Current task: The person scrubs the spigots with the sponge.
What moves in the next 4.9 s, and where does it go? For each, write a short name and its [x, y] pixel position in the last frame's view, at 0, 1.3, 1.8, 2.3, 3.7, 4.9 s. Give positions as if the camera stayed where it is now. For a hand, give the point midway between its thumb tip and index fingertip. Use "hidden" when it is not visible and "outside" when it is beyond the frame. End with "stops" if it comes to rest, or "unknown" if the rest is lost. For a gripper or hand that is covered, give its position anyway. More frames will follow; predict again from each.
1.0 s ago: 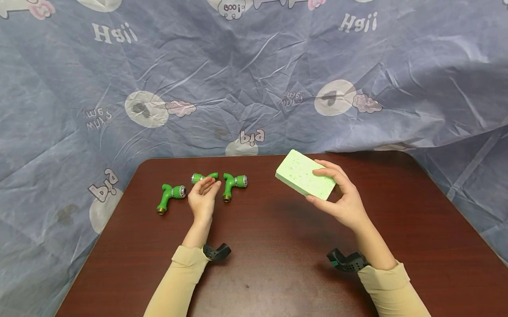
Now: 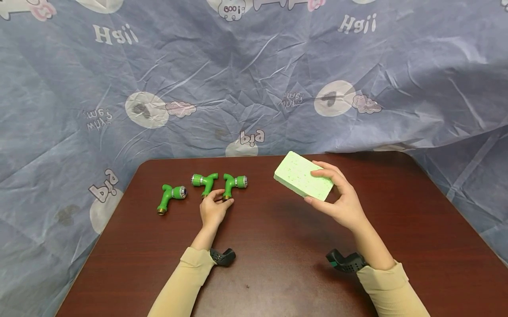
green spigot: [232, 183] [234, 179] [244, 178] [258, 183] stops
left hand: [234, 195] [227, 184] [231, 179] [242, 180] [248, 184] [244, 182]

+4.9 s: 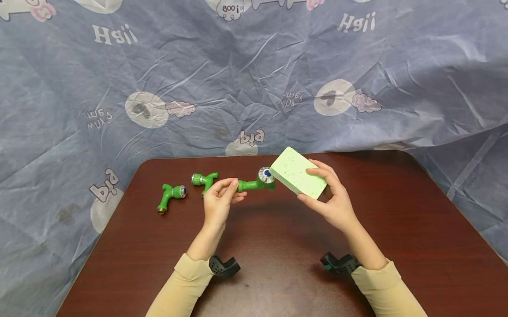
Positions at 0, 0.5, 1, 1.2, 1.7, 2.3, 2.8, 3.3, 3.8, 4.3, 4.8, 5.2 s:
light green sponge: [298, 173] [297, 173] [298, 177] [295, 183] [300, 181] [296, 182] [293, 191] [286, 195] [296, 190] [289, 190] [302, 183] [296, 189]
green spigot: [260, 184] [271, 192] [257, 182] [257, 182] [262, 181] [261, 181] [261, 181] [271, 173] [263, 183] [271, 169] [266, 183] [264, 183]
left hand: [244, 181] [254, 187] [241, 179] [240, 179] [245, 183] [250, 188] [249, 186] [257, 191] [251, 187] [259, 192] [253, 187] [254, 187]
right hand: [310, 184] [307, 184] [310, 188] [308, 192] [313, 190] [309, 193] [306, 202] [301, 205] [311, 198] [305, 198] [316, 191] [310, 198]

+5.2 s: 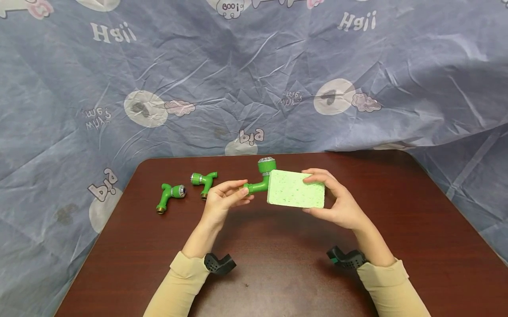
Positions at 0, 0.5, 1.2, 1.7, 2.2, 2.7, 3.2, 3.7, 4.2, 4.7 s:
light green sponge: [296, 189] [293, 192] [308, 182] [306, 176] [300, 182] [298, 184] [296, 184] [296, 184] [296, 185] [302, 189]
right hand: [310, 198] [308, 199] [323, 189] [321, 184] [315, 190] [312, 192] [312, 192] [310, 192] [311, 193] [318, 196]

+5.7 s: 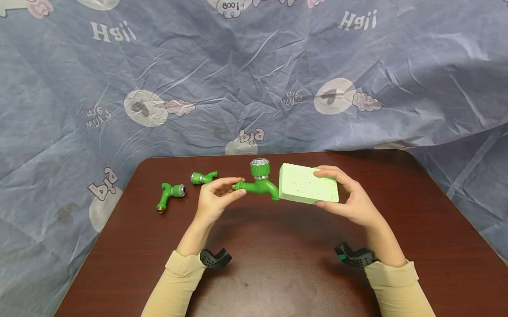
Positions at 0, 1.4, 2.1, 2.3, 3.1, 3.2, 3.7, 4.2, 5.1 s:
light green sponge: [309, 184] [301, 175] [302, 176] [306, 175] [293, 181] [296, 180] [298, 179] [301, 177] [297, 178]
right hand: [323, 191] [315, 183] [317, 183] [320, 183] [307, 190] [309, 189] [312, 188] [317, 185] [311, 186]

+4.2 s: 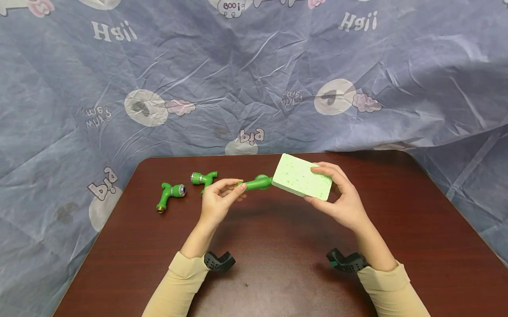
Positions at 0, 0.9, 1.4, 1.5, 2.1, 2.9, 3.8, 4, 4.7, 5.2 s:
light green sponge: [302, 177] [298, 178] [286, 191] [284, 194] [284, 196] [286, 194] [283, 196] [280, 195] [290, 194] [288, 196]
green spigot: [261, 183] [259, 181] [255, 181] [254, 181] [268, 176] [257, 178] [259, 175] [271, 175] [259, 181] [258, 181]
right hand: [317, 186] [311, 186] [299, 199] [298, 202] [296, 205] [300, 201] [296, 204] [295, 203] [303, 202] [302, 204]

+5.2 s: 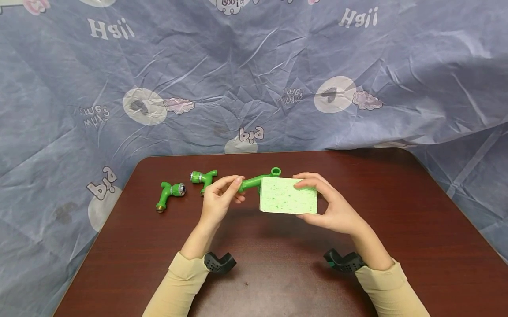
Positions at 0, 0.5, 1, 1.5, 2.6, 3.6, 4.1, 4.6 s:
light green sponge: [288, 195] [283, 201] [284, 202] [283, 202] [286, 199] [289, 198] [283, 203] [303, 188]
right hand: [302, 204] [298, 208] [299, 209] [298, 210] [301, 206] [304, 204] [299, 209] [318, 195]

